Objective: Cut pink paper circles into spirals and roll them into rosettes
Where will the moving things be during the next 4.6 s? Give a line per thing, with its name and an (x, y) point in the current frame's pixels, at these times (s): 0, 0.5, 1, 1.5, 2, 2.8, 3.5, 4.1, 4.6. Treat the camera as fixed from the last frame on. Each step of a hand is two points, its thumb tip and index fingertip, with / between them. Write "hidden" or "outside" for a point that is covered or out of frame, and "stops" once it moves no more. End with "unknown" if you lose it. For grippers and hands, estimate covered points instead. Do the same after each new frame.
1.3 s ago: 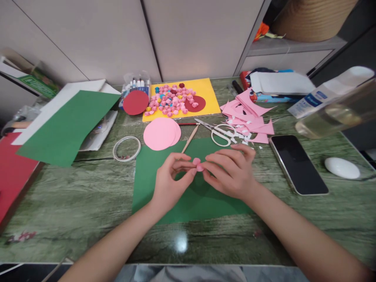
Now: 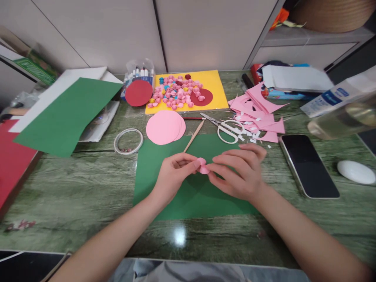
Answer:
small pink paper rosette: (203, 166) (203, 166) (202, 166) (201, 168) (201, 168) (200, 169) (201, 167) (199, 159) (197, 157)
right hand: (210, 169)/(213, 170) (210, 168)/(210, 169) (209, 166)/(208, 165) (205, 167)/(207, 166) (204, 166)/(207, 166) (204, 167)/(207, 167) (206, 166)/(213, 165) (196, 165)/(191, 160) (197, 160)/(192, 156)

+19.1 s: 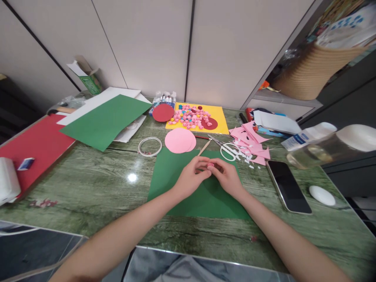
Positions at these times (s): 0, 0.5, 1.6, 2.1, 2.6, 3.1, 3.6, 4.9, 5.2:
small pink paper rosette: (210, 166) (207, 164) (203, 166) (203, 162) stops
wooden stick tool: (204, 149) (204, 149) (211, 163) (232, 169) (229, 179) (225, 175) (224, 178) (219, 181) (219, 183)
left hand: (211, 172)/(210, 162) (208, 166)/(210, 163) (209, 171)/(205, 166) (207, 163)/(206, 159) (207, 165)/(205, 160) (206, 164)/(204, 157) (206, 164)/(204, 159) stops
right hand: (209, 166)/(205, 165) (208, 167)/(204, 162) (214, 165)/(208, 157) (226, 165)/(216, 160) (218, 173)/(213, 174) (214, 172)/(210, 168) (212, 172)/(214, 173) (211, 174)/(209, 172) (210, 174)/(212, 175)

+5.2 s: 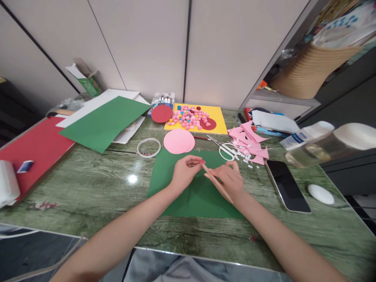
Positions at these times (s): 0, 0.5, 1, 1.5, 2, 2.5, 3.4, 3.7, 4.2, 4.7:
wooden stick tool: (218, 183) (219, 182) (220, 184) (245, 177) (224, 169) stops
left hand: (205, 165)/(203, 161) (205, 166)/(205, 162) (204, 165)/(203, 161) (209, 169)/(207, 165) (209, 170)/(208, 163) (210, 168)/(207, 162) (203, 161)/(200, 155) (208, 163)/(203, 155) (203, 161)/(202, 159) (211, 169)/(208, 162)
right hand: (208, 174)/(210, 175) (208, 174)/(206, 169) (209, 174)/(211, 176) (230, 163)/(224, 161) (208, 167)/(211, 164) (209, 167)/(212, 165) (211, 163)/(211, 162) (210, 163)/(211, 163) stops

